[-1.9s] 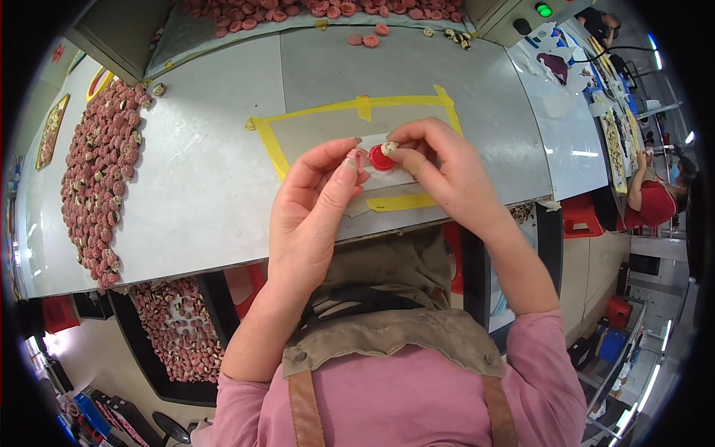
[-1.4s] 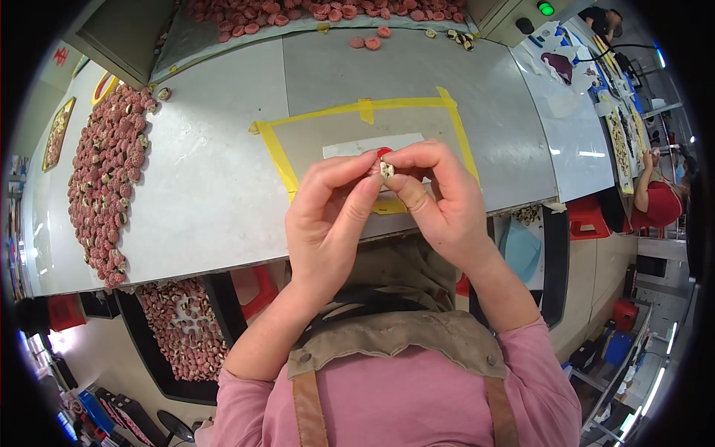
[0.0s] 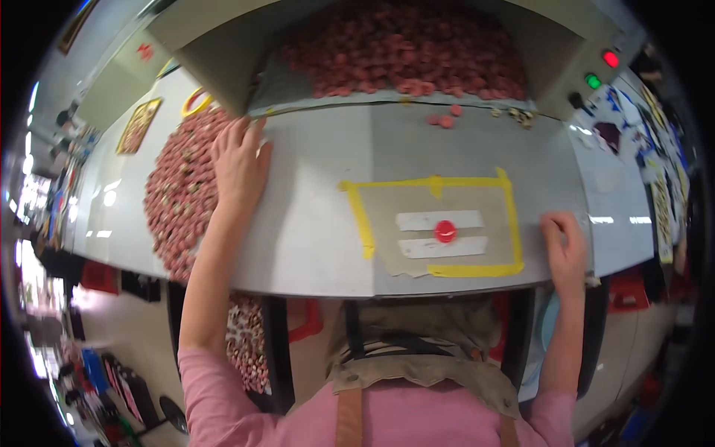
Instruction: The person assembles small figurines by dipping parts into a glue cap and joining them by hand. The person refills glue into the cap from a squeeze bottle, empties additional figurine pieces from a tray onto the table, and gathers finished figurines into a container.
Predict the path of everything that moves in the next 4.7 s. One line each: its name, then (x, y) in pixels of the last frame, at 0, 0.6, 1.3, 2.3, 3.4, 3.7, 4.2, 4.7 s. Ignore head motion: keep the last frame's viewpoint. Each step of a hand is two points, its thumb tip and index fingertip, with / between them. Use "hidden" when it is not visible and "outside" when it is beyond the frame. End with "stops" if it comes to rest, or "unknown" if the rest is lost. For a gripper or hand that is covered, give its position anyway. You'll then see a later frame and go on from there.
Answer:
pink figurine cap: (432, 120) hidden hidden (413, 230) (434, 235) hidden hidden hidden
cream and brown figurine body: hidden hidden hidden (443, 233) (439, 241) (446, 256) (433, 244) hidden
left hand: (271, 141)/(268, 122) (440, 132)/(446, 124) (373, 188)/(387, 177) (402, 235)/(413, 211) (423, 247)/(425, 223) (432, 257)/(415, 206) (429, 255)/(430, 219) (255, 140)/(255, 126)
right hand: (548, 223)/(546, 221) (506, 127)/(502, 114) (501, 220)/(497, 198) (457, 239)/(453, 228) (440, 253)/(445, 233) (436, 269)/(444, 242) (450, 259)/(451, 243) (516, 237)/(513, 233)

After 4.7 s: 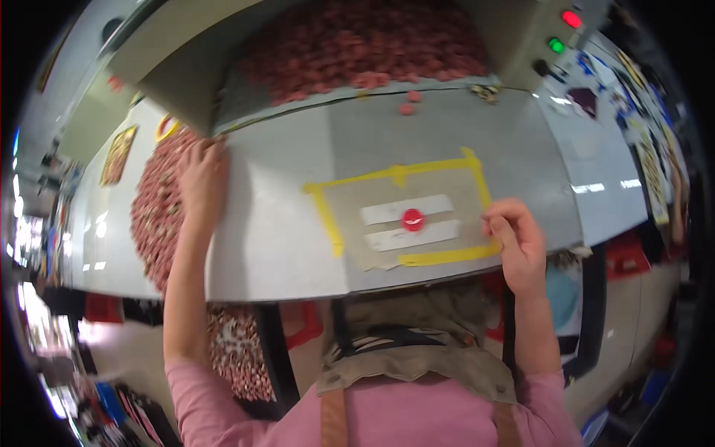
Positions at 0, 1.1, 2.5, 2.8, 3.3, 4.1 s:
pink figurine cap: (406, 110) hidden (380, 212) (379, 213) (382, 215) hidden
cream and brown figurine body: hidden (466, 201) (455, 197) (451, 197) (416, 221) (410, 225)
left hand: (226, 154)/(224, 140) (338, 185)/(345, 178) (355, 217)/(374, 193) (357, 219)/(375, 193) (366, 223)/(376, 197) (395, 237)/(399, 216)
right hand: (490, 219)/(487, 215) (475, 209)/(471, 196) (463, 202)/(460, 189) (459, 203)/(455, 193) (430, 227)/(422, 216) (414, 234)/(416, 218)

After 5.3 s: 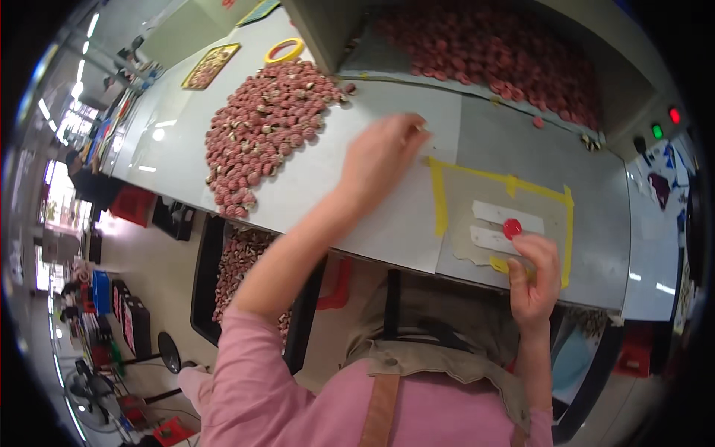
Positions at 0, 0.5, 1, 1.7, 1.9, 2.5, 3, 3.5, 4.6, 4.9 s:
pink figurine cap: (537, 122) (537, 122) (537, 122) (452, 139) (467, 166) (493, 213) (489, 211) (487, 214) (507, 220) (512, 222)
cream and brown figurine body: hidden hidden hidden (584, 174) (563, 219) (565, 219) (563, 222) (548, 227) (531, 229) (518, 228)
left hand: (422, 140)/(417, 127) (371, 110)/(371, 94) (504, 118)/(510, 101) (463, 143)/(464, 132) (463, 169)/(468, 153) (493, 223)/(498, 198) (483, 219)/(492, 198) (483, 219)/(490, 197) (498, 224)/(506, 208) (505, 232)/(512, 215)
right hand: (511, 264)/(518, 247) (523, 256)/(520, 244) (574, 249)/(578, 235) (583, 182)/(586, 175) (568, 226)/(569, 210) (568, 227)/(568, 213) (572, 231)/(571, 217) (557, 234)/(555, 223) (533, 239)/(534, 222) (521, 237)/(522, 222)

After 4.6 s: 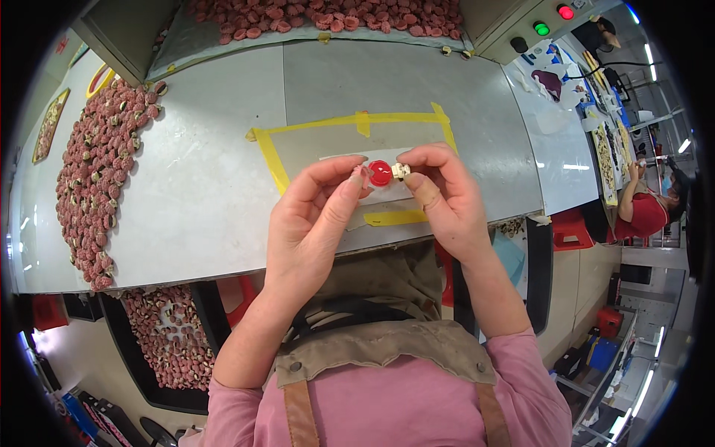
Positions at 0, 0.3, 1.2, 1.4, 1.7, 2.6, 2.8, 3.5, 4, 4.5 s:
pink figurine cap: (363, 174) (371, 174) (345, 178) (339, 179) (272, 184) hidden hidden hidden hidden hidden
cream and brown figurine body: (400, 171) (383, 176) (375, 203) (329, 181) (261, 183) hidden hidden hidden hidden hidden
left hand: (352, 184)/(358, 159) (366, 189)/(369, 164) (378, 214)/(364, 163) (335, 187)/(339, 158) (239, 181)/(274, 161) (157, 95)/(161, 84) (184, 89)/(183, 61) (373, 62)/(377, 53) (355, 65)/(365, 51) (348, 70)/(365, 57)
right hand: (407, 181)/(401, 162) (390, 186)/(385, 168) (368, 212)/(372, 186) (370, 213)/(382, 169) (380, 214)/(390, 179) (374, 219)/(382, 190) (379, 212)/(391, 186) (374, 224)/(391, 219) (381, 253)/(400, 241) (565, 187)/(564, 185)

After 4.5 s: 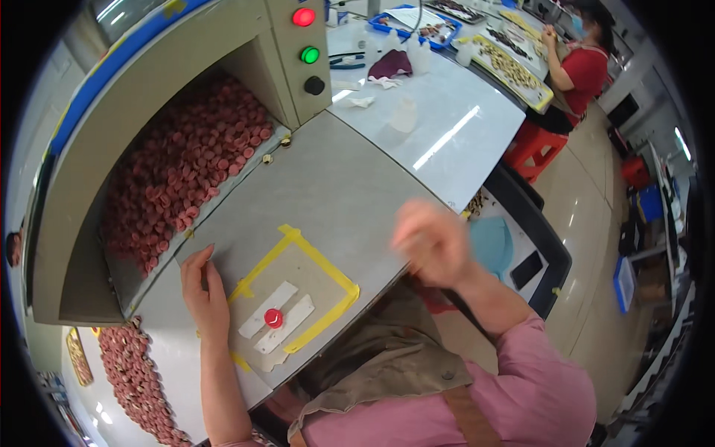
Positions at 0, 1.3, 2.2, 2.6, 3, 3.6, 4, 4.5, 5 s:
white glue squeeze bottle: (403, 116) (305, 295) (304, 283) (358, 90) (364, 77) (389, 46) (389, 46) (389, 46) hidden
metal tray with yellow tape: (511, 72) (511, 72) (511, 72) (511, 72) (511, 72) (516, 72) (516, 77) (531, 104) (537, 162)
batch of cream and brown figurine pieces: (509, 68) (509, 68) (509, 68) (509, 68) (509, 68) (519, 68) (519, 72) (539, 97) (548, 142)
left hand: (209, 266)/(210, 248) (214, 272)/(215, 256) (216, 271)/(216, 257) (214, 267)/(212, 254) (215, 262)/(213, 250) (227, 256)/(221, 250) (223, 262)/(221, 250) (222, 263)/(221, 251) (315, 217)/(312, 183)
right hand: (399, 246)/(401, 241) (317, 308)/(297, 283) (316, 297)/(305, 268) (342, 104)/(357, 90) (354, 85)/(372, 70) (543, 110)/(545, 113) (565, 115)/(565, 120) (565, 141)/(562, 145) (606, 218)/(595, 210)

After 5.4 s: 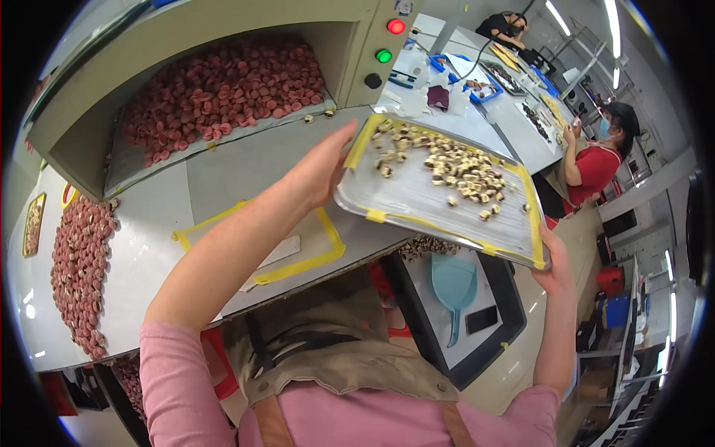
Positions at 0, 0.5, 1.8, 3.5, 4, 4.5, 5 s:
metal tray with yellow tape: (441, 188) (438, 146) (495, 161) (531, 135) (531, 135) (531, 135) hidden
batch of cream and brown figurine pieces: (449, 164) (373, 124) (335, 128) stops
left hand: (355, 119)/(356, 135) (299, 114)/(313, 133) (351, 124)/(360, 145) (175, 213)/(167, 185) (562, 439)/(567, 395) outside (134, 351)/(105, 338)
right hand: (543, 224)/(526, 218) (568, 118)/(542, 112) (648, 125)/(629, 144) (546, 195)/(547, 193) (439, 174)/(441, 151) (373, 112)/(387, 101) (357, 98)/(359, 92)

